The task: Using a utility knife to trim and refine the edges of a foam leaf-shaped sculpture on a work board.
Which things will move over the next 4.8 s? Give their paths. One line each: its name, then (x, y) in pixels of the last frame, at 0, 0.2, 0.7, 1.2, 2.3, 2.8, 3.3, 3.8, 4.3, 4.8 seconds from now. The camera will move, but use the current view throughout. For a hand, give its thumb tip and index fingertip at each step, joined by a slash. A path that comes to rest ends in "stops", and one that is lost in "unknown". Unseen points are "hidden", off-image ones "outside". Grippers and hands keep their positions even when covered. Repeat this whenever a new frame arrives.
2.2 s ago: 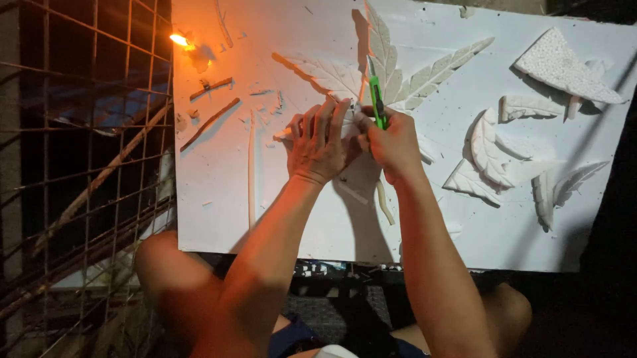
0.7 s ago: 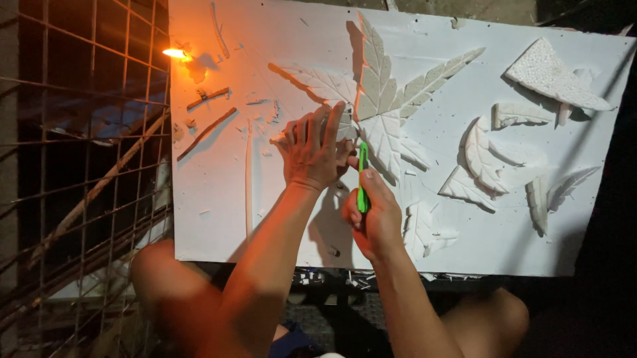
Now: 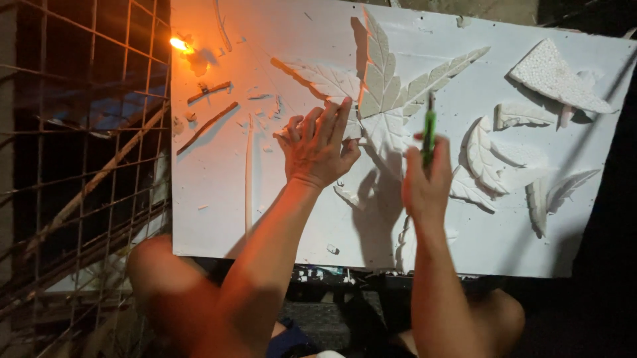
green utility knife: (429, 132) (413, 110) (403, 111) (401, 111) (400, 111) (413, 113) (344, 161) stops
single carved foam leaflet: (335, 127) (335, 131) (334, 129) (337, 129) (337, 130) (316, 145) stops
left hand: (348, 135)/(349, 97) (347, 138)/(354, 103) (348, 138)/(354, 106) (350, 136)/(355, 105) (350, 139)/(345, 104) (325, 156)/(324, 122) stops
right hand: (412, 147)/(415, 139) (390, 127)/(409, 113) (386, 123)/(404, 112) (386, 122)/(405, 112) (389, 123)/(403, 112) (409, 133)/(413, 118) (349, 183)/(350, 164) (349, 183)/(347, 162) (348, 183)/(346, 162) (352, 183)/(349, 167)

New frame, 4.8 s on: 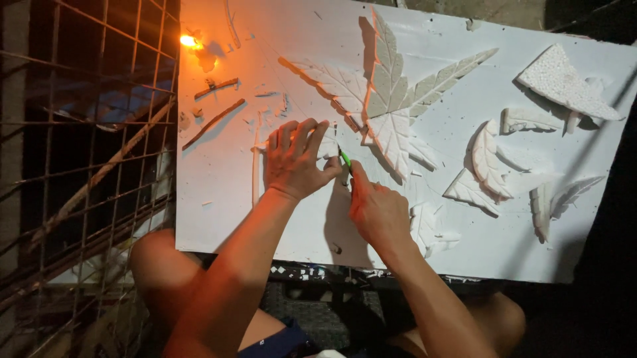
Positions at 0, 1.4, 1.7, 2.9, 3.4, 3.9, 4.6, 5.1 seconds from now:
green utility knife: (345, 160) (348, 167) (347, 168) (360, 186) (345, 190) stops
right hand: (356, 183)/(353, 167) (355, 192)/(353, 170) (353, 195)/(350, 168) (365, 192)/(352, 191) (353, 188)/(339, 184) stops

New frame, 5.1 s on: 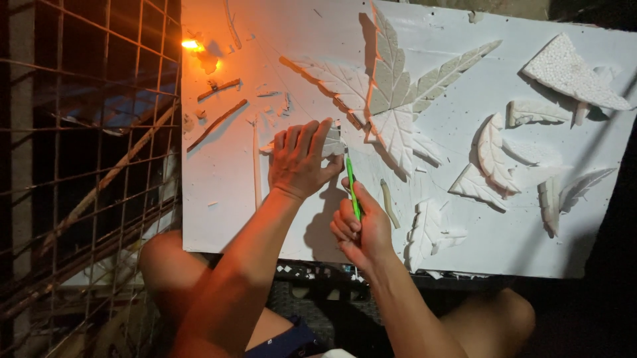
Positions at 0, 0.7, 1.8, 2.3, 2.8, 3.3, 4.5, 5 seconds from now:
green utility knife: (351, 185) (349, 182) (347, 181) (347, 182) (347, 177) (346, 181) (373, 193) (371, 158)
right hand: (360, 184)/(340, 182) (357, 176)/(340, 176) (355, 178)/(340, 176) (357, 178)/(341, 178) (355, 171)/(336, 168) (355, 177)/(337, 176) (367, 194)/(361, 185) (356, 166)/(356, 178)

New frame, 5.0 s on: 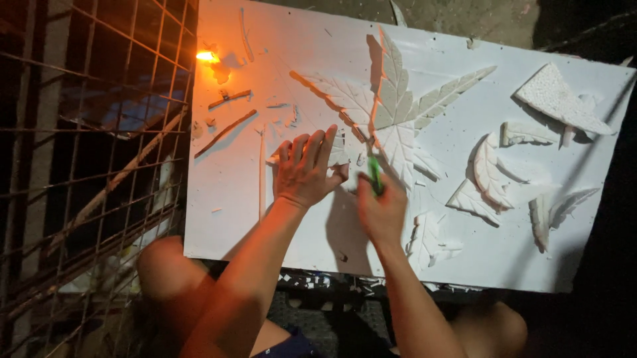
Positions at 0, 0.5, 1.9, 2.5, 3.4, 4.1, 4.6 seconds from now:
green utility knife: (374, 171) (389, 175) (420, 112) (415, 113) (412, 114) stops
single carved foam leaflet: (332, 152) (332, 149) (343, 134) (345, 132) (340, 151) (320, 165) (308, 164)
left hand: (335, 160)/(334, 125) (336, 156)/(338, 124) (368, 139)/(366, 124) (366, 141)/(363, 127) (359, 166)/(369, 137) (353, 193)/(352, 154) (369, 167)/(365, 142)
right hand: (360, 178)/(360, 189) (377, 188)/(367, 186) (395, 128)/(415, 110) (393, 127)/(415, 108) (393, 129)/(413, 118) (398, 128)/(415, 116) (400, 128)/(418, 117)

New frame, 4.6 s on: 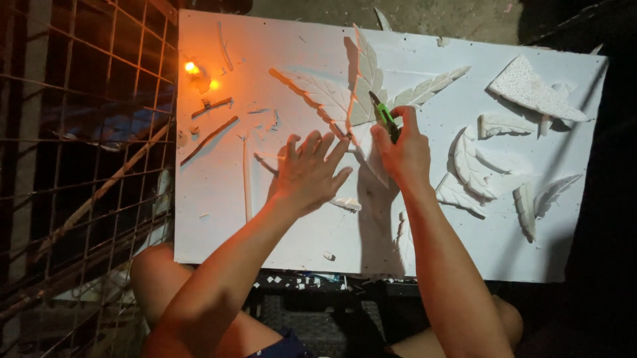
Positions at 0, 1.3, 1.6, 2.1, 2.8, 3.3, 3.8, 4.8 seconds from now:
green utility knife: (384, 116) (420, 167) (416, 161) (412, 155) (400, 128) (397, 129) (398, 130) (346, 225)
single carved foam leaflet: (289, 167) (285, 186) (321, 139) (323, 128) stops
long white glue stick: (247, 185) (242, 201) (235, 186) stops
left hand: (347, 166)/(342, 143) (286, 197)/(296, 171) (324, 149)/(324, 121) (332, 137)/(332, 110) (331, 138)/(332, 109) (330, 138)/(331, 106) (330, 140)/(332, 106) (335, 141)/(328, 106)
right hand: (375, 128)/(392, 117) (402, 169)/(417, 177) (391, 171)/(407, 161) (387, 169)/(405, 162) (364, 146)/(397, 144) (366, 147)/(395, 145) (365, 150)/(397, 147) (351, 235)/(353, 232)

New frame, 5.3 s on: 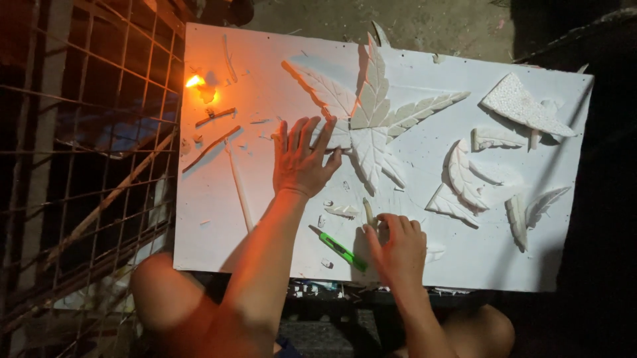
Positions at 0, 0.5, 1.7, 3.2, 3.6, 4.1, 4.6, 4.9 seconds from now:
short bent glue stick: (370, 217) (386, 202) (378, 155) (203, 87) (200, 90) (350, 113) (351, 131) (350, 131)
left hand: (338, 146)/(335, 115) (338, 146)/(335, 114) (337, 145)/(326, 113) stops
right hand: (364, 228)/(379, 220) (383, 212)/(389, 215) (377, 159)/(383, 161) (202, 97)/(212, 107) (207, 100)/(214, 105) (362, 134)/(363, 114) (358, 146)/(355, 133) (355, 146)/(353, 132)

